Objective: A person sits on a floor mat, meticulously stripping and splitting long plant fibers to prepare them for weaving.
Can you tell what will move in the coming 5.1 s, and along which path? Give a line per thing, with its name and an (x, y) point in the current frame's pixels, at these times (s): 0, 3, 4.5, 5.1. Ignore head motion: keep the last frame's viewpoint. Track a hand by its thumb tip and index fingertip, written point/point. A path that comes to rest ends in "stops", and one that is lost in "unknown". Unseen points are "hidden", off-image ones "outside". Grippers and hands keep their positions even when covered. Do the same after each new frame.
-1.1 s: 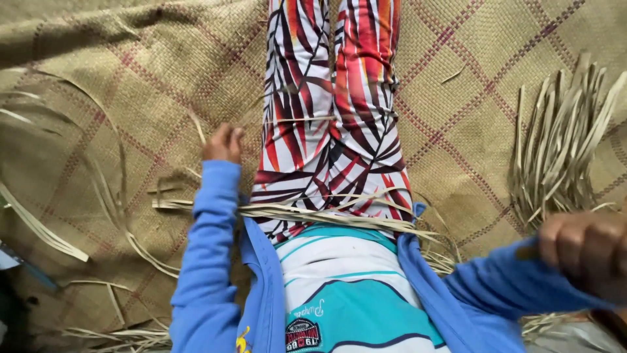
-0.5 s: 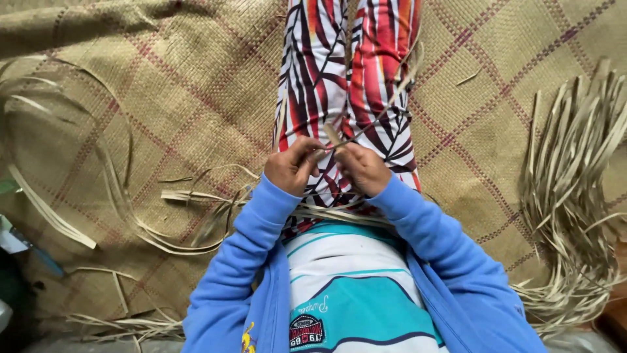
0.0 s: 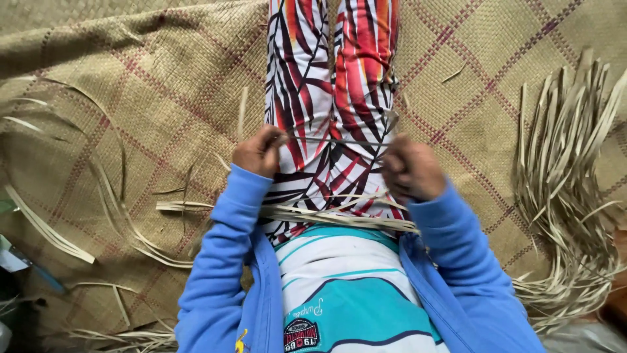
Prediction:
flat bamboo scraper stick: (391, 132) (424, 133) stops
long pale fiber strip: (328, 138) (272, 118) (436, 124) (352, 157)
left hand: (285, 137)/(286, 137) (232, 79)/(224, 88) (336, 96)/(333, 97) (324, 161)/(329, 153)
right hand: (401, 135)/(405, 167) (520, 199)/(517, 170) (431, 174)/(459, 134) (370, 161)/(363, 157)

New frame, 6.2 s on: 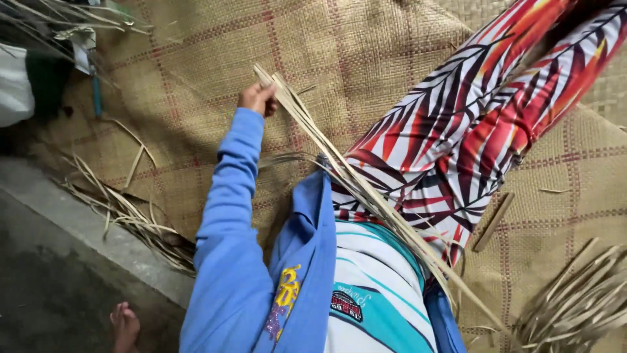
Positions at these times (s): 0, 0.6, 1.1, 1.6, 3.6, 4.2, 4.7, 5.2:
small bundle of pale fiber strips: (358, 186) (360, 193) (346, 200) (365, 207) (362, 200) stops
few long pale fiber strands: hidden hidden hidden hidden (506, 109) (513, 126) (519, 143) (565, 166)
left hand: (276, 84)/(272, 91) (291, 92)/(280, 77) (292, 149)/(283, 147) (374, 157)/(395, 150) outside unknown

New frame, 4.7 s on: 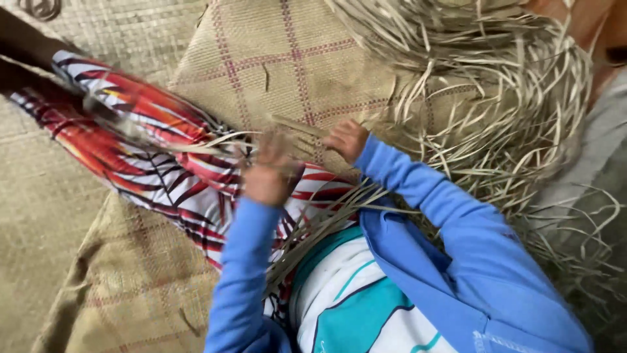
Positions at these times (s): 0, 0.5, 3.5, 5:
flat bamboo scraper stick: (302, 127) (302, 127) (302, 127) (211, 8)
few long pale fiber strands: (208, 146) (213, 114) hidden (160, 98)
left hand: (290, 160)/(284, 127) (331, 170)/(343, 143) unknown
right hand: (323, 146)/(322, 139) (332, 153)/(341, 152) (424, 166)/(420, 151) (240, 22)/(234, 26)

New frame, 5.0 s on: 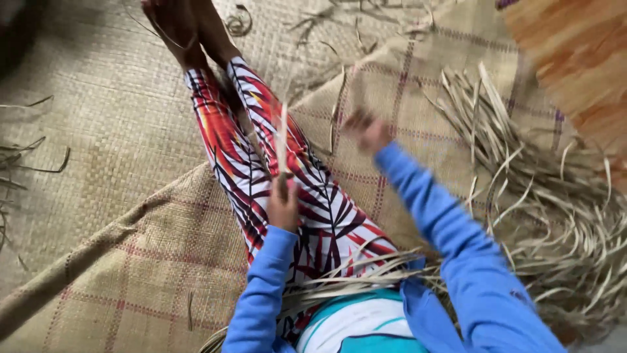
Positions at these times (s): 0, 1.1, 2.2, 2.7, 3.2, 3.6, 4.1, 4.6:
flat bamboo scraper stick: (358, 106) (333, 124) (316, 186) (315, 177) (295, 205) (301, 206) (352, 151) (319, 211)
few long pale fiber strands: (282, 142) (250, 163) (266, 187) (289, 196) (273, 179) (274, 180) (264, 224) (297, 185)
left hand: (293, 184)/(290, 175) (274, 211)/(282, 209) (282, 218)/(284, 216) (290, 229)/(296, 231) (297, 238)/(298, 237) (292, 251)/(302, 258) (269, 299)/(279, 303) (298, 257)/(303, 267)
right hand: (363, 120)/(358, 121) (322, 143)/(320, 148) (311, 191)/(303, 203) (289, 187)/(284, 186) (272, 219)/(297, 225) (280, 215)/(305, 221) (335, 145)/(341, 161) (293, 209)/(287, 223)

